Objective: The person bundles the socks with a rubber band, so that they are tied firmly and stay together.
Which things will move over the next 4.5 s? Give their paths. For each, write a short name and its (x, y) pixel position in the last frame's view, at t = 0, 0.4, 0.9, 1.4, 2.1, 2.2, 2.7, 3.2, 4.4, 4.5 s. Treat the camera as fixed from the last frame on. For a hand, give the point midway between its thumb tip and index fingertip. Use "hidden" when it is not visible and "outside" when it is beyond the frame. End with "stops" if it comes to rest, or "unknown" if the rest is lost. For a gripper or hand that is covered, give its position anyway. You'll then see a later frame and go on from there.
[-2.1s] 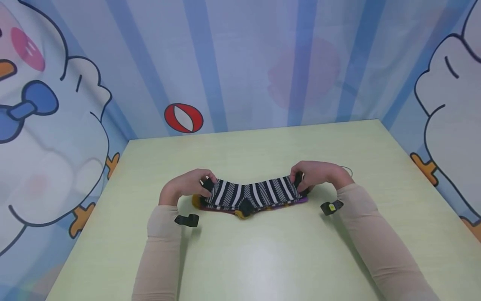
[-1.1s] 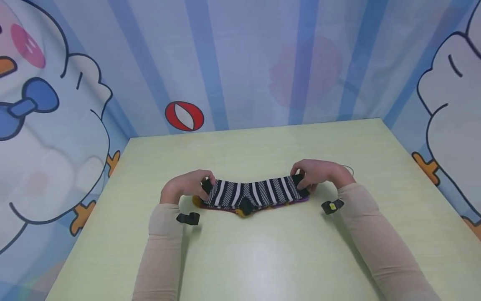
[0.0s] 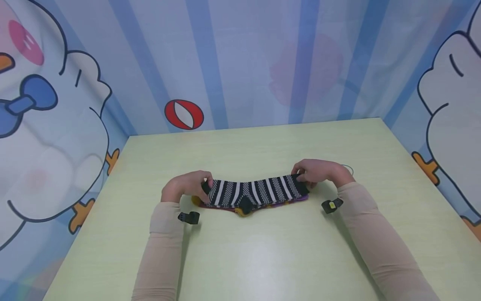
left hand: (212, 191) (212, 187) (211, 189) (211, 191) (221, 175) (226, 174) (262, 184) (277, 192) (275, 198) (275, 198)
right hand: (290, 175) (290, 176) (290, 176) (291, 176) (301, 167) (303, 166) (315, 163) (321, 163) (325, 170) (328, 170)

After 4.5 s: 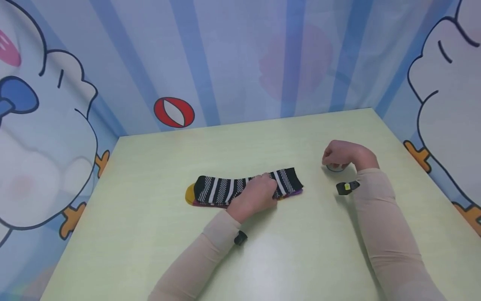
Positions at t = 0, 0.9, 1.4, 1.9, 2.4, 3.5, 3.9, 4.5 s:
thin rubber band: (335, 166) (334, 166) (326, 161) (323, 161) (309, 165) (284, 166) (276, 166) (270, 175)
left hand: (269, 193) (263, 187) (260, 184) (260, 184) (260, 184) (255, 181) (256, 181) (265, 176)
right hand: (321, 163) (323, 162) (315, 158) (307, 152) (297, 163) (274, 166) (267, 168) (267, 178)

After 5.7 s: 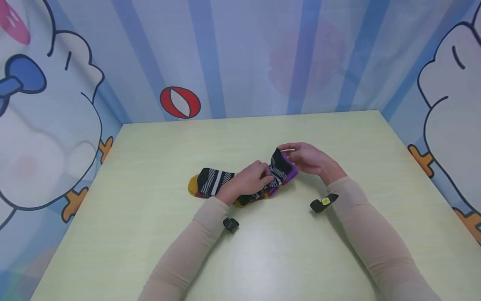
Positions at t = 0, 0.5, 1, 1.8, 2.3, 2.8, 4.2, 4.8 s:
thin rubber band: hidden hidden hidden (278, 173) (280, 178) (286, 169) (269, 171) (268, 172)
left hand: (267, 176) (273, 177) (272, 172) (260, 174) (261, 175) (260, 175) (265, 167) (259, 168)
right hand: (278, 154) (267, 161) (263, 165) (280, 170) (287, 182) (303, 155) (261, 170) (262, 170)

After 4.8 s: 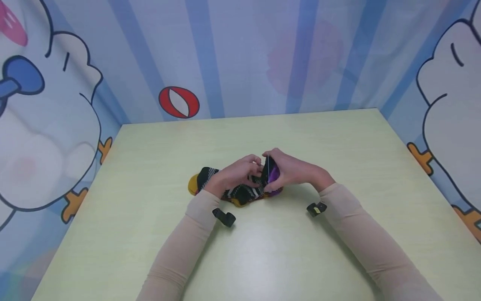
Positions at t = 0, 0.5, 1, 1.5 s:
thin rubber band: (268, 171) (273, 174) (277, 177) (281, 178)
left hand: (258, 167) (267, 170) (273, 176) (272, 177)
right hand: (262, 170) (266, 175) (273, 179) (278, 176)

